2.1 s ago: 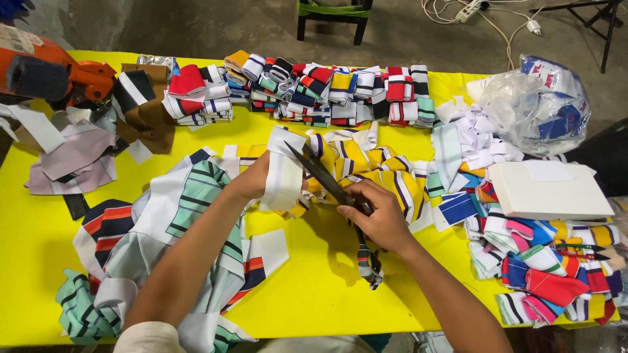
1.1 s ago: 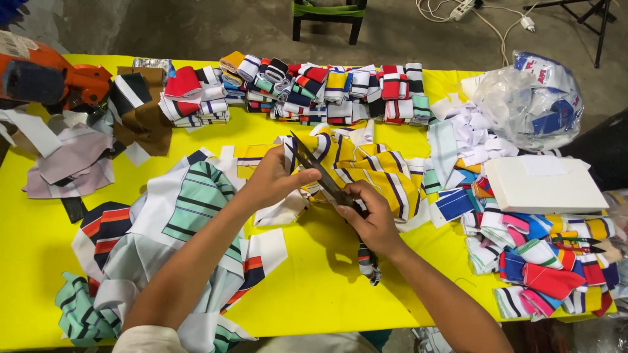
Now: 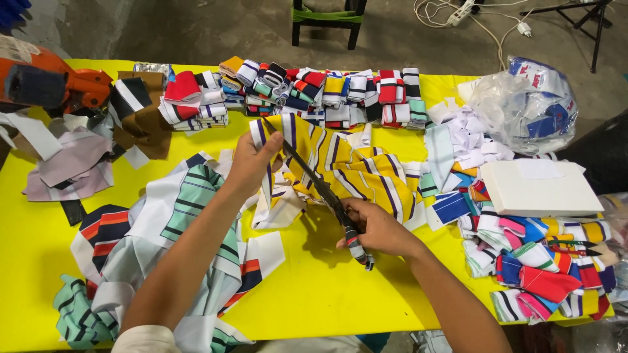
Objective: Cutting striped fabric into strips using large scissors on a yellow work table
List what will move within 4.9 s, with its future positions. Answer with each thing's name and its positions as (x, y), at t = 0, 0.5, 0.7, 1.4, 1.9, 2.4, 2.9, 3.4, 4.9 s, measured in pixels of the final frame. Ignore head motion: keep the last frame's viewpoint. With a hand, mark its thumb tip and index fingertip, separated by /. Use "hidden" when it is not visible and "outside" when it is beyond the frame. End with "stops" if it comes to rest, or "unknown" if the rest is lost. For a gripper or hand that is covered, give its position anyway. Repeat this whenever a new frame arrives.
large black scissors: (329, 196) (326, 210) (316, 214) (316, 214) (319, 207) (338, 201) (338, 196) (331, 200) (338, 194)
yellow striped fabric: (339, 169) (334, 168) (333, 168) (331, 167) (338, 166) (358, 179) (356, 174) (355, 175) (350, 165)
left hand: (279, 132)/(283, 136) (256, 117)/(258, 113) (258, 119)/(254, 114) (258, 121)/(251, 116) (290, 149)/(279, 124) (311, 116)/(296, 96) (291, 100)/(297, 103) (283, 98)/(296, 104) (287, 109)/(283, 92)
right hand: (336, 247)/(331, 208) (344, 247)/(316, 243) (335, 256)/(318, 256) (333, 263)/(319, 252) (324, 261)/(318, 245) (337, 253)/(330, 223) (341, 248)/(325, 216) (332, 255)/(320, 218) (328, 251)/(320, 226)

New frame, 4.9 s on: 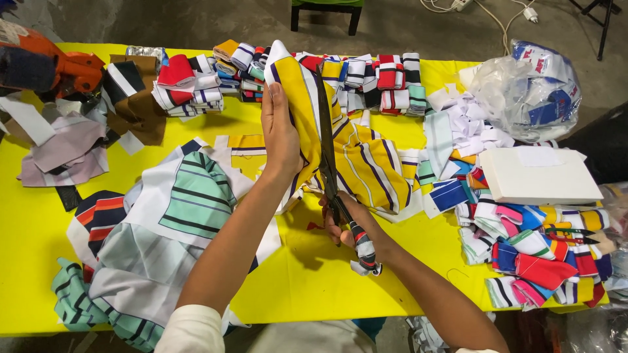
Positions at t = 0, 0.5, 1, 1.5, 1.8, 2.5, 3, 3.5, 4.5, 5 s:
yellow striped fabric: (343, 152) (344, 152) (348, 152) (347, 153) (347, 153) (349, 154) (349, 154) (354, 155) stops
left hand: (277, 93)/(275, 77) (275, 91)/(273, 76) (279, 97)/(277, 75) (281, 94)/(280, 73) (281, 93)/(281, 74) (280, 99)/(278, 80) (278, 100)/(279, 79) (295, 100)/(294, 79) (300, 98)/(299, 77) (318, 99)/(303, 77)
right hand: (320, 239)/(313, 214) (318, 229)/(318, 214) (325, 223)/(323, 219) (328, 230)/(327, 218) (326, 227)/(324, 220) (317, 231)/(319, 212) (323, 230)/(324, 213) (332, 226)/(325, 206) (337, 218)/(326, 206) (325, 221)/(322, 209)

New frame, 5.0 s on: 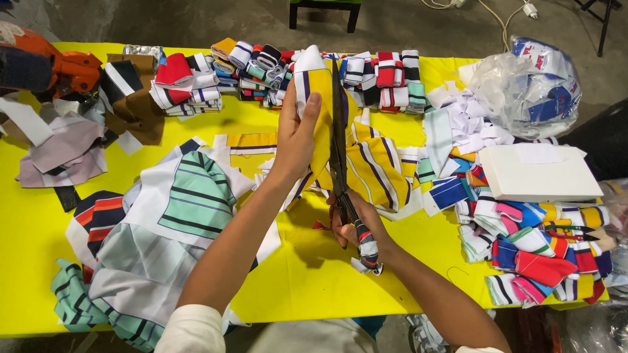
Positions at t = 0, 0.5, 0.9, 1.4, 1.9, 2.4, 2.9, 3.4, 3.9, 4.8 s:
left hand: (316, 98)/(301, 75) (312, 94)/(316, 92) (300, 88)/(310, 110) (291, 86)/(306, 102) (286, 87)/(298, 81) (294, 94)/(308, 88) (291, 95)/(312, 94) (294, 97)/(310, 90) (294, 100)/(307, 92) (296, 94)/(310, 86)
right hand: (324, 220)/(322, 208) (319, 227)/(324, 215) (323, 231)/(323, 213) (323, 230)/(322, 211) (322, 231)/(319, 205) (308, 243)/(313, 219) (315, 237)/(311, 216) (335, 220)/(324, 197) (326, 218)/(320, 201) (333, 227)/(328, 206)

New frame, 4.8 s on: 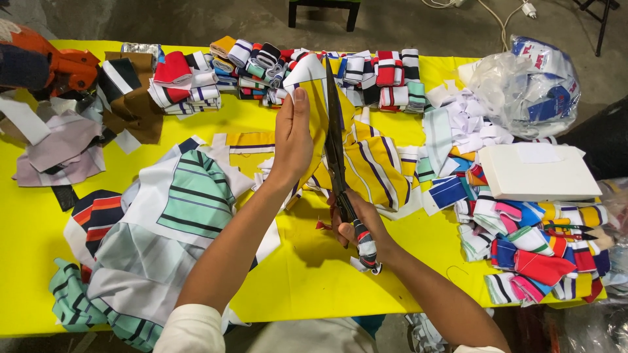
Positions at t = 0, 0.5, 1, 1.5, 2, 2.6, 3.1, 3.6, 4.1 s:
large black scissors: (338, 176) (339, 177) (340, 177) (341, 176) (341, 175) (345, 175) (352, 173) (353, 172) (357, 169)
yellow striped fabric: (353, 152) (356, 152) (356, 153) (357, 154) (357, 155) (361, 157) (368, 159) stops
left hand: (297, 91)/(310, 84) (300, 94)/(317, 89) (300, 97)/(321, 95) (301, 96)/(323, 95) (302, 95)/(324, 94) (310, 108)/(332, 109) (321, 109)/(342, 117) (326, 110)/(345, 117) (332, 110)/(351, 124)
right hand: (333, 225)/(328, 204) (335, 226)/(327, 203) (337, 226)/(331, 204) (343, 212)/(329, 201) (337, 221)/(330, 206) (336, 219)/(332, 210) (331, 221)/(329, 205) (339, 218)/(336, 204) (340, 211)/(337, 192)

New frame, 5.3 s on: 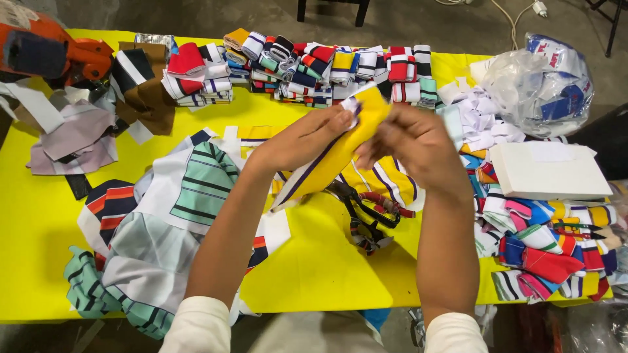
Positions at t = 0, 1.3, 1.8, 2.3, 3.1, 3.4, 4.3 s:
yellow striped fabric: (378, 178) (367, 156) (232, 99) (339, 163) (368, 130) (376, 130) (377, 134)
yellow fabric strip with white back: (332, 149) (495, 67) (443, 88) hidden hidden hidden (402, 57)
left hand: (349, 114)/(361, 125) (334, 139)/(341, 125) (135, 67)/(88, 49) (345, 159)/(365, 134) (280, 89)/(268, 50) (297, 82)/(281, 47) (309, 116)/(280, 25)
right hand: (380, 128)/(361, 123) (560, 79)/(544, 54) (509, 76)/(498, 64) (355, 182)/(350, 147) (483, 98)/(490, 75) (485, 95)/(494, 72) (485, 78)/(517, 69)

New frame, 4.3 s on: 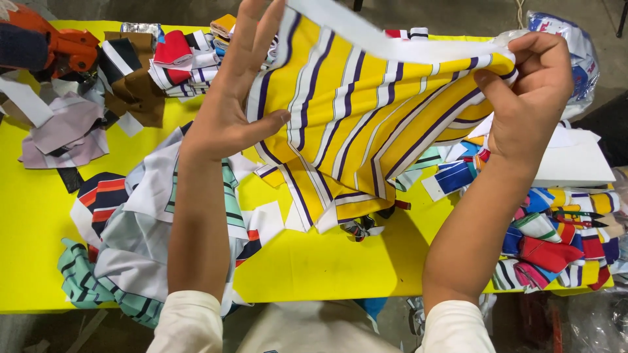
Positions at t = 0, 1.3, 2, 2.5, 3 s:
yellow striped fabric: (363, 123) (358, 162) (351, 202) (344, 198) (346, 174)
yellow fabric strip with white back: (392, 41) hidden hidden hidden (331, 204)
left hand: (292, 105)/(253, 7) (315, 174)/(323, 127) (248, 212)/(279, 194) (240, 191)/(269, 169) (269, 193)/(268, 151)
right hand: (480, 62)/(513, 51) (432, 118)/(416, 104) (455, 197)/(437, 197) (408, 221)/(435, 208) (420, 169)/(432, 178)

